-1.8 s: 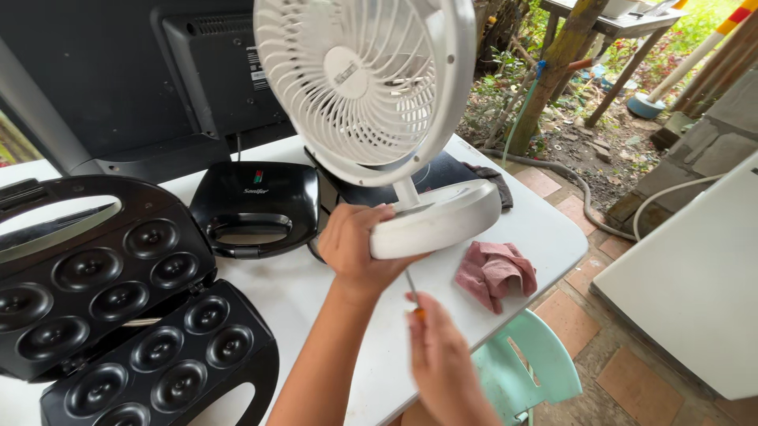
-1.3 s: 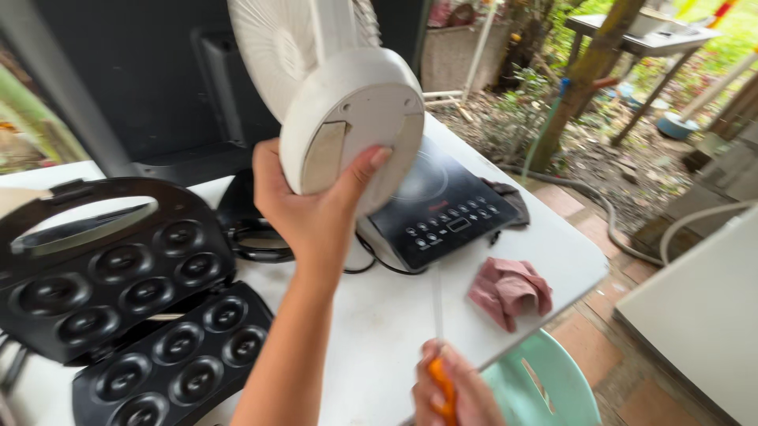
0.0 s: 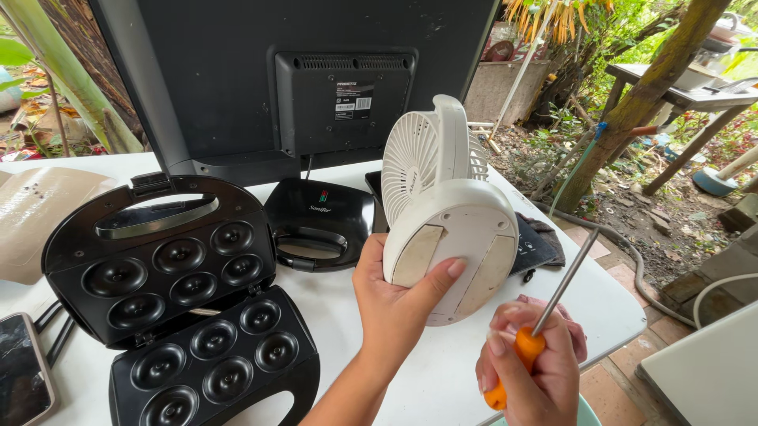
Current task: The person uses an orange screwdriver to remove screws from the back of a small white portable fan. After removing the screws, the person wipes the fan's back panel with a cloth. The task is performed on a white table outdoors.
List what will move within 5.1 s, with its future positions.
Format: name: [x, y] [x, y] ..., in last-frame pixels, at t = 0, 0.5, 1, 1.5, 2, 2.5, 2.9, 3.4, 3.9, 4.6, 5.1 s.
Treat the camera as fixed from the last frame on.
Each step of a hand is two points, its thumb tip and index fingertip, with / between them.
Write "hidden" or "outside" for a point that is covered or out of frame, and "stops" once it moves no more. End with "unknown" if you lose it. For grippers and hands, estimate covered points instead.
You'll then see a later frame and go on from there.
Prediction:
small white portable fan: [443, 219] [442, 228] [406, 237] [399, 248] [415, 251] [405, 243] [394, 232] [398, 236] [397, 240] [274, 208] [301, 196]
orange-handled screwdriver: [533, 337] [504, 290] [472, 292] [428, 312] [384, 331] stops
pink cloth: [571, 334] [571, 334] [571, 334] [571, 334] [531, 311] [544, 279] [395, 244] [378, 246] [354, 243] hidden hidden
left hand: [454, 263]/[420, 244] [388, 248]/[407, 240] [403, 259]/[398, 225] [375, 256]/[375, 214] [389, 255]/[395, 216] [346, 263]/[392, 213] [371, 277]/[406, 217] [376, 272]/[405, 220] [375, 247]/[398, 215] [190, 247]/[267, 199] [279, 268]/[313, 204]
right hand: [498, 342]/[506, 317] [453, 299]/[484, 240] [488, 287]/[474, 273] [410, 328]/[399, 311] [553, 308]/[539, 313] [568, 250]/[560, 252] [438, 258]/[429, 243] [429, 255]/[419, 250] [411, 260]/[401, 250] [272, 309]/[260, 295] [321, 253]/[331, 244]

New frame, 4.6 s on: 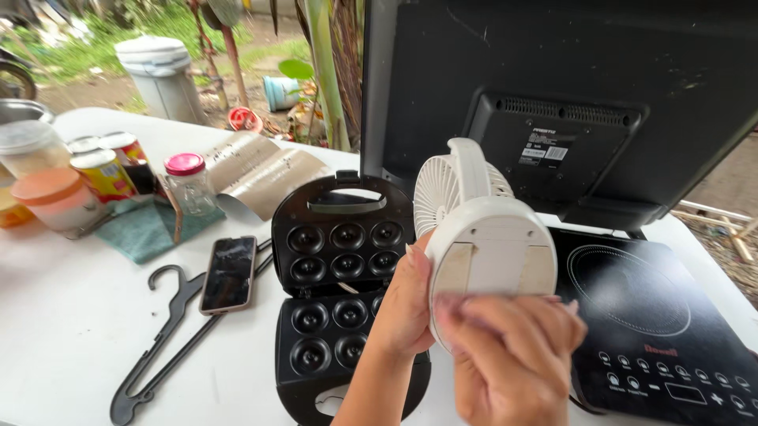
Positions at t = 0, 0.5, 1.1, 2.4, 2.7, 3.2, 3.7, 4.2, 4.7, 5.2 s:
small white portable fan: [480, 237] [514, 237] [421, 183] [356, 187] [322, 188] [355, 208] [360, 205] [369, 216] [341, 206] [316, 197]
pink cloth: [450, 306] [641, 329] hidden hidden hidden hidden hidden [464, 354] hidden hidden
left hand: [410, 245]/[470, 225] [479, 295]/[517, 246] [354, 221]/[395, 182] [291, 237]/[337, 196] [267, 240]/[297, 181] [335, 268]/[339, 202] [343, 261]/[344, 198] [354, 274]/[358, 211] [318, 270]/[316, 202] [276, 242]/[278, 181]
right hand: [451, 325]/[450, 309] [513, 296]/[530, 293] [421, 269]/[412, 265] [356, 244]/[337, 242] [363, 300]/[351, 298] [391, 272]/[388, 267] [406, 276]/[416, 271] [415, 265]/[437, 263] [394, 271]/[414, 276] [346, 326]/[345, 319]

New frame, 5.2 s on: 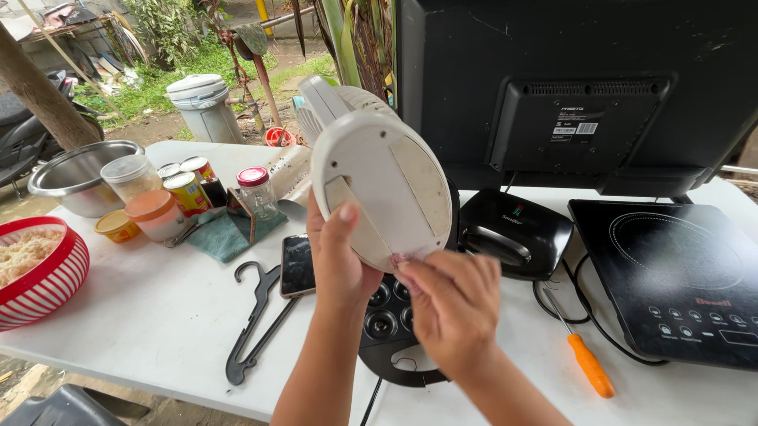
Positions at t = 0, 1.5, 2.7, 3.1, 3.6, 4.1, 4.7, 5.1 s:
small white portable fan: [374, 175] [386, 172] [406, 158] [408, 161] [419, 161] [448, 163] [645, 245] [670, 281]
pink cloth: [405, 260] [421, 248] [453, 235] [461, 268] [453, 265] [479, 277] [633, 352] [717, 419]
left hand: [350, 210]/[343, 167] [360, 183]/[366, 149] [385, 201]/[385, 150] [384, 200]/[385, 152] [402, 204]/[400, 153] [433, 203]/[432, 154] [622, 275]/[638, 234] [629, 268]/[654, 246]
right hand: [409, 272]/[408, 264] [435, 251]/[423, 243] [418, 228]/[426, 215] [429, 261]/[433, 246] [437, 261]/[437, 249] [463, 270]/[464, 255] [633, 350]/[643, 339] [728, 400]/[748, 392]

